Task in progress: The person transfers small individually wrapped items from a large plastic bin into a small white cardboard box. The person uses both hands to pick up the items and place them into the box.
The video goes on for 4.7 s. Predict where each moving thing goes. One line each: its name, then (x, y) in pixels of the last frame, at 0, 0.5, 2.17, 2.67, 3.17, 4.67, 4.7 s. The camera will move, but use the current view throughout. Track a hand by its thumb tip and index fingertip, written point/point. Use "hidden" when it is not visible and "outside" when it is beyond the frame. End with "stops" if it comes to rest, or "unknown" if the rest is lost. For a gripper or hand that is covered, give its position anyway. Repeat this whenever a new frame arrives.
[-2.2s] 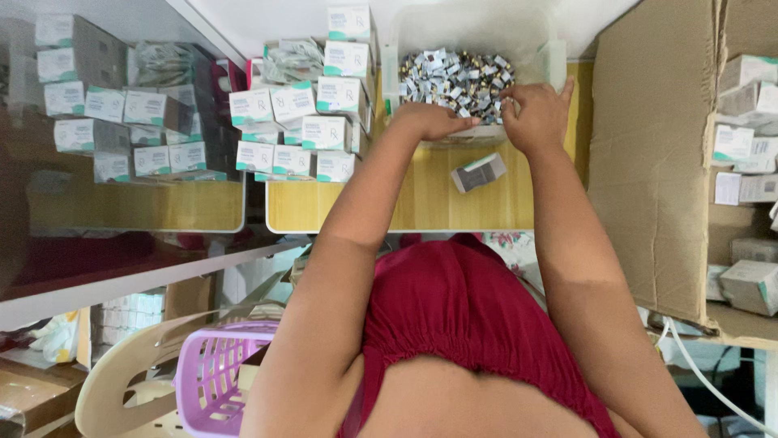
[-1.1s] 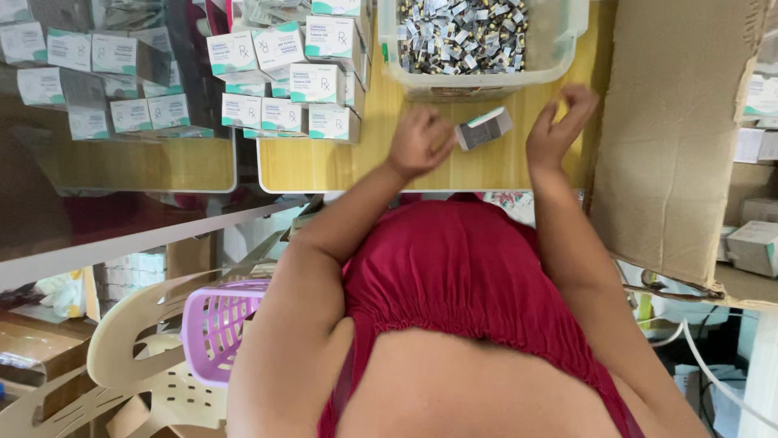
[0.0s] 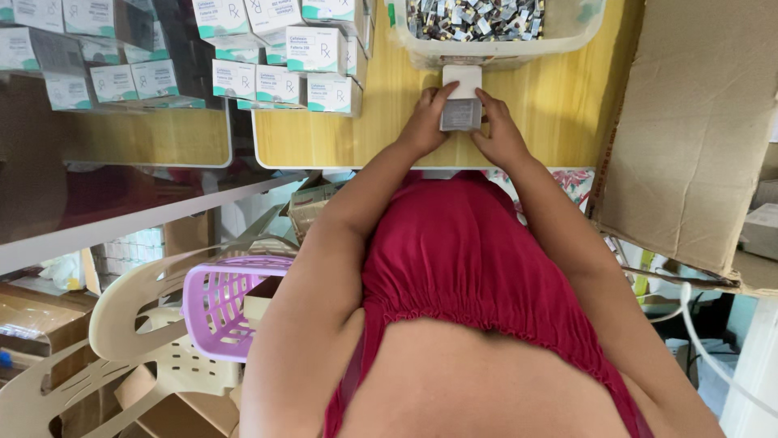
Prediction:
left hand: (451, 137)/(456, 82) (464, 99)/(457, 73) (471, 8)/(462, 3) unknown
right hand: (474, 136)/(479, 91) (512, 82)/(511, 71) (499, 14)/(499, 12) unknown

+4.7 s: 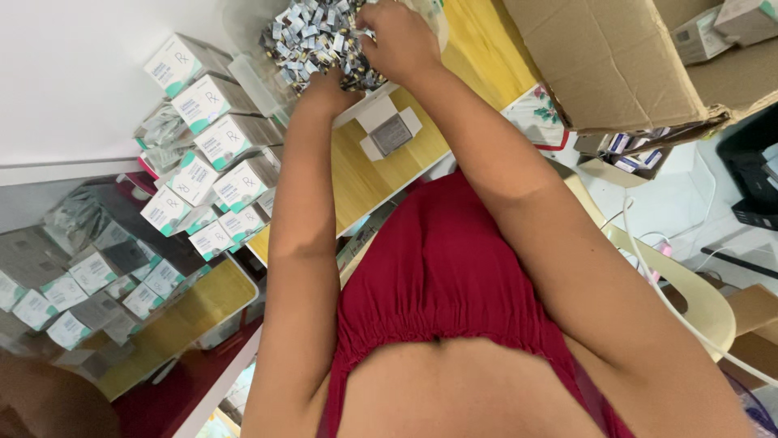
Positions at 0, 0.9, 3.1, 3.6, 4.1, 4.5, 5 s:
small white cardboard box: (389, 131) (389, 131) (391, 187) (379, 204) (375, 199) (371, 195) (377, 184)
clear plastic bin of wrapped capsules: (329, 41) (329, 41) hidden (400, 193) (410, 178) (417, 166) (430, 149)
left hand: (363, 97)/(341, 74) (362, 93)/(339, 64) (400, 205)/(370, 195) (388, 221)/(368, 225) (387, 209)/(357, 201) (383, 201)/(350, 197) (387, 189)/(351, 180)

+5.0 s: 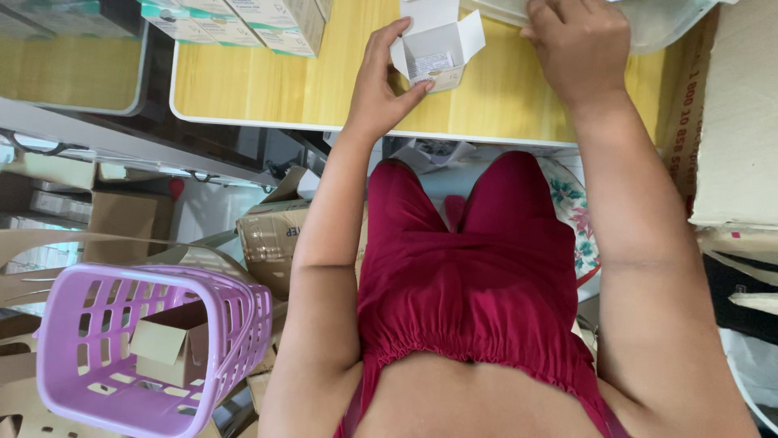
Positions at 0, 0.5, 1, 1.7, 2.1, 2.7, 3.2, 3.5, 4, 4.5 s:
small white cardboard box: (434, 56) (473, 71) (517, 75) stops
clear plastic bin of wrapped capsules: (590, 12) (571, 1) outside outside stops
foil-wrapped capsule: hidden hidden hidden hidden (498, 1) (483, 1) (518, 37) hidden hidden hidden
left hand: (428, 87)/(407, 22) (459, 103)/(451, 36) (499, 110)/(490, 29) (471, 45)/(485, 15) (490, 18)/(492, 12) outside (513, 50)/(512, 40) (501, 21)/outside (483, 41)/(487, 28) (468, 57)/(485, 52)
right hand: (531, 44)/(541, 21) (533, 40)/(535, 17) (536, 35)/(535, 17) (559, 8)/outside outside (579, 45)/(580, 29) (564, 69)/(562, 47) (567, 54)/(558, 48) (571, 39)/(589, 28) (548, 16)/outside

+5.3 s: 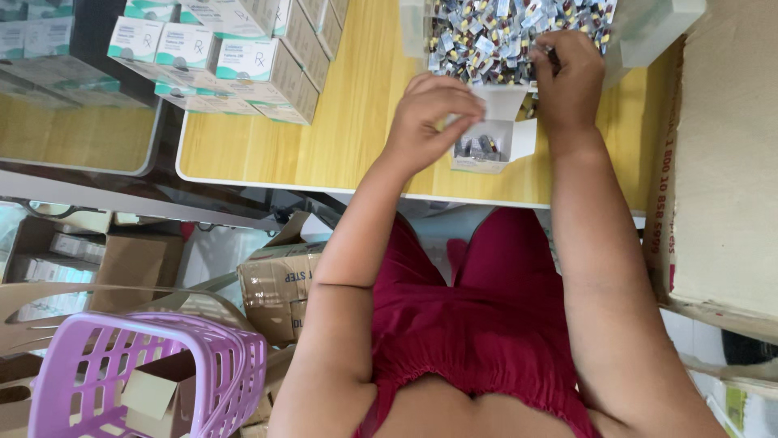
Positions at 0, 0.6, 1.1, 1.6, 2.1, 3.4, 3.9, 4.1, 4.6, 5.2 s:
small white cardboard box: (485, 140) (485, 140) (483, 142) (450, 136) (465, 147) (465, 147) (465, 147) (465, 147) (471, 145) (460, 135)
foil-wrapped capsule: (543, 56) (563, 66) (483, 148) hidden hidden hidden hidden hidden hidden hidden
foil-wrapped capsule: hidden hidden hidden hidden hidden hidden (460, 94) (429, 89) hidden hidden
left hand: (470, 115)/(469, 114) (456, 90)/(469, 74) (459, 99)/(478, 67) (418, 67)/(425, 55) (447, 93)/(450, 76) (470, 122)/(476, 112) (453, 95)/(456, 87) (428, 97)/(424, 92) (474, 153)/(474, 113) (450, 163)/(436, 108)
right hand: (536, 59)/(542, 46) (561, 76)/(574, 64) (498, 146)/(499, 128) (483, 117)/(476, 104) (498, 133)/(484, 103) (496, 145)/(497, 141) (530, 113)/(531, 95) (517, 125)/(520, 101) (513, 128)/(512, 113) (517, 128)/(515, 119)

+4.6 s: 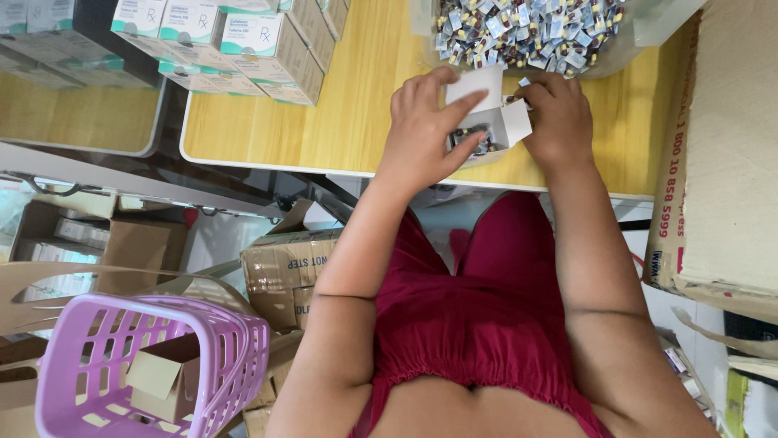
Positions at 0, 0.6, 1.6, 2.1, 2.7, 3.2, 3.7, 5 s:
small white cardboard box: (481, 125) (469, 116) (410, 104) stops
foil-wrapped capsule: hidden hidden (526, 107) (510, 109) (513, 120) (446, 99) hidden hidden
left hand: (482, 136)/(483, 94) (456, 147)/(441, 90) (489, 138)/(509, 108) (490, 137)/(502, 123) (491, 141)/(498, 128) (452, 121)/(458, 119) (508, 135)/(522, 126) (522, 78)/(533, 61)
right hand: (520, 113)/(519, 97) (524, 112)/(522, 102) (537, 82)/(536, 62) (522, 108)/(517, 101) (542, 68)/(540, 59) (489, 74)/(484, 49) (534, 63)/(538, 55) (542, 56)/(547, 48)

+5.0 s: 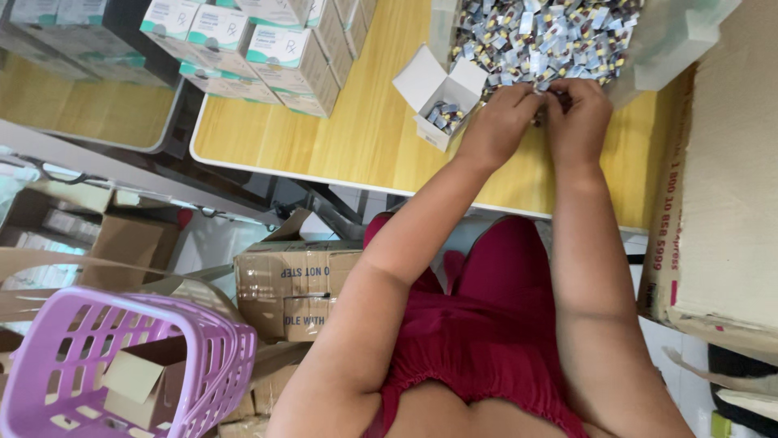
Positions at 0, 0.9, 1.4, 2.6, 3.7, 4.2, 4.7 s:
small white cardboard box: (444, 105) (442, 107) (434, 98) (429, 85) stops
clear plastic bin of wrapped capsules: (557, 43) (557, 43) (561, 52) (566, 68) (569, 63) stops
left hand: (530, 113)/(542, 98) (465, 129)/(430, 81) (439, 117)/(419, 73) (434, 110)/(418, 72) (485, 137)/(497, 120) (491, 134)/(490, 124) (483, 132)/(488, 116)
right hand: (549, 96)/(554, 89) (466, 95)/(472, 81) (598, 56)/(641, 38) (648, 82)/(699, 74) (505, 132)/(502, 115) (505, 128)/(506, 124) (500, 135)/(502, 127)

